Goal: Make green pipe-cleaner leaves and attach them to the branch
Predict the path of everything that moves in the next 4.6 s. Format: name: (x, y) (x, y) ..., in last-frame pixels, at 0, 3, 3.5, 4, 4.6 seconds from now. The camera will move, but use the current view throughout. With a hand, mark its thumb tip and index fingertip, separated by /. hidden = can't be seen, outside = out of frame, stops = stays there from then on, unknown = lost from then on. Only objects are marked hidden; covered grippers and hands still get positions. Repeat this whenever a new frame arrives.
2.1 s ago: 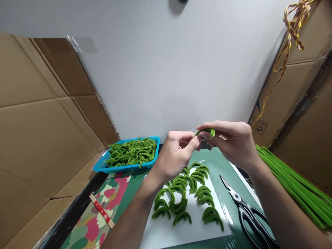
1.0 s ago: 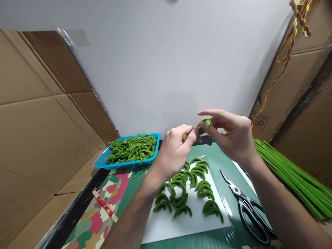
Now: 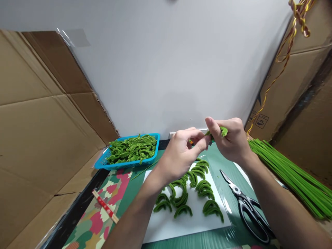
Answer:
curved green pipe-cleaner leaf: (216, 132) (191, 224) stops
long green pipe cleaner: hidden hidden hidden (205, 148) (207, 160)
left hand: (211, 138)/(207, 152) (176, 221)/(172, 243) (141, 160)/(149, 165) (186, 168)/(185, 164) (187, 175)/(190, 173)
right hand: (203, 123)/(210, 144) (265, 122)/(270, 131) unknown

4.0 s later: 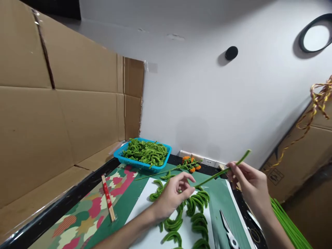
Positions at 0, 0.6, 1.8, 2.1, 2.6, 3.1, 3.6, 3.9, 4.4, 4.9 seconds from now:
long green pipe cleaner: (218, 174) (215, 188) (200, 189) (203, 186) (204, 186) (201, 195) (203, 188) (202, 189) (202, 189) (200, 182)
left hand: (197, 186)/(194, 182) (193, 194)/(195, 193) (191, 191)/(190, 197) (192, 191)/(189, 192) (189, 185)/(189, 191) (188, 185)/(183, 197) (189, 186)/(189, 189) (188, 184)/(188, 185) (188, 185)/(186, 188) (184, 181)/(181, 183)
right hand: (230, 164)/(226, 166) (219, 184)/(220, 178) (212, 200)/(205, 184) (214, 199)/(207, 181) (214, 197)/(209, 181) (209, 207)/(212, 208) (212, 203)/(215, 206) (212, 203)/(214, 205) (211, 202)/(213, 204) (215, 193)/(213, 184)

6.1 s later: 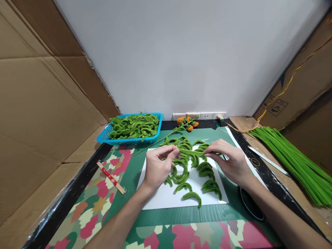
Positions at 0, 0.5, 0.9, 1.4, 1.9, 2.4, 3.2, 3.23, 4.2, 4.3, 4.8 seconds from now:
long green pipe cleaner: (192, 152) (192, 151) (192, 151) (194, 147) (197, 146) (195, 145) (194, 146) stops
left hand: (179, 150)/(180, 156) (179, 149)/(179, 154) (179, 149)/(178, 153) (178, 147)/(176, 147) (177, 147)/(177, 147) (175, 145)/(175, 148) (173, 144)/(173, 149) (172, 143)/(173, 148) (172, 143)/(173, 142) (172, 143)/(173, 144) (169, 141)/(174, 147)
right hand: (208, 152)/(205, 155) (207, 155)/(203, 153) (211, 153)/(205, 156) (210, 147)/(206, 139) (217, 141)/(212, 137) (214, 149)/(212, 142) (213, 151)/(213, 149) (213, 151)/(213, 149) (209, 158)/(211, 156) (209, 158)/(211, 156) (208, 161)/(211, 161)

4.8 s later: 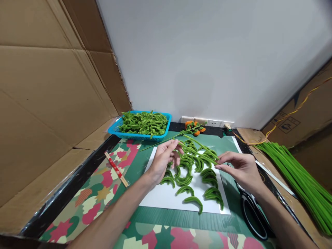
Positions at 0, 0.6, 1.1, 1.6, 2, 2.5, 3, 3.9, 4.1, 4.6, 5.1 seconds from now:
long green pipe cleaner: (200, 149) (197, 157) (197, 160) (196, 159) (195, 158) (194, 156) (193, 154) (186, 157) stops
left hand: (179, 140)/(182, 147) (187, 146)/(187, 154) (184, 144)/(187, 147) (184, 144)/(187, 148) (187, 147)/(189, 149) (186, 144)/(188, 148) (184, 144)/(187, 147) (196, 157)/(194, 156) (196, 157)/(193, 157) stops
right hand: (215, 166)/(218, 166) (210, 175)/(213, 176) (209, 173)/(211, 179) (211, 171)/(213, 178) (210, 170)/(211, 178) (212, 169)/(209, 172) (215, 166)/(209, 169) (209, 169)/(205, 169) (210, 169)/(206, 170) (211, 169)/(206, 171) (212, 170)/(208, 174)

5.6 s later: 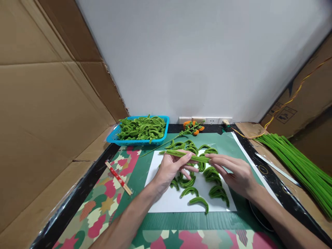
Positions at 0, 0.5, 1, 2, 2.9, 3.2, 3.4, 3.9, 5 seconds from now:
long green pipe cleaner: (188, 156) (196, 154) (199, 162) (190, 158) (175, 152) (180, 162) (180, 164) (172, 166) (174, 175)
black and white scissors: (256, 215) (256, 215) (256, 215) (251, 187) (211, 150) (212, 150) (210, 152) (208, 155) (207, 159)
left hand: (193, 154)/(194, 156) (190, 151)/(192, 154) (200, 165)/(202, 167) (196, 157)/(201, 155) (176, 145)/(179, 155) (182, 146)/(186, 153) (183, 146)/(188, 148) (184, 147)/(181, 146) (189, 154)/(187, 159)
right hand: (216, 163)/(209, 165) (220, 153)/(218, 154) (219, 156)/(217, 154) (259, 197)/(251, 176) (217, 155)/(211, 137) (217, 157)/(211, 139) (217, 157)/(211, 142) (215, 161)/(210, 147) (214, 163)/(209, 151)

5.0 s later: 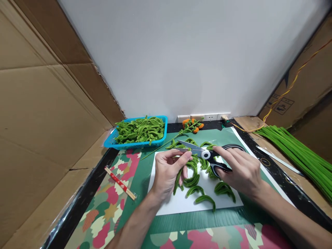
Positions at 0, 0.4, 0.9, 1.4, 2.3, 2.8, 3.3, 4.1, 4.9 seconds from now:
long green pipe cleaner: (179, 176) (180, 178) (181, 180) (182, 180) (183, 173) (181, 176) (165, 166) (185, 167) (189, 171)
black and white scissors: (211, 156) (210, 159) (210, 160) (210, 162) (210, 156) (223, 151) (239, 136) (222, 157) (223, 161)
left hand: (192, 153)/(190, 158) (196, 156)/(195, 161) (197, 156)/(194, 157) (198, 157)/(197, 165) (197, 153)/(195, 159) (198, 158)/(194, 154) (178, 140)/(176, 142) (189, 151)/(185, 154) (189, 156)/(188, 158)
right hand: (218, 160)/(213, 148) (218, 164)/(209, 151) (216, 165)/(209, 153) (219, 170)/(211, 156) (221, 160)/(212, 152) (234, 149)/(220, 141) (239, 139)/(236, 129) (234, 155)/(215, 146) (234, 157)/(217, 149)

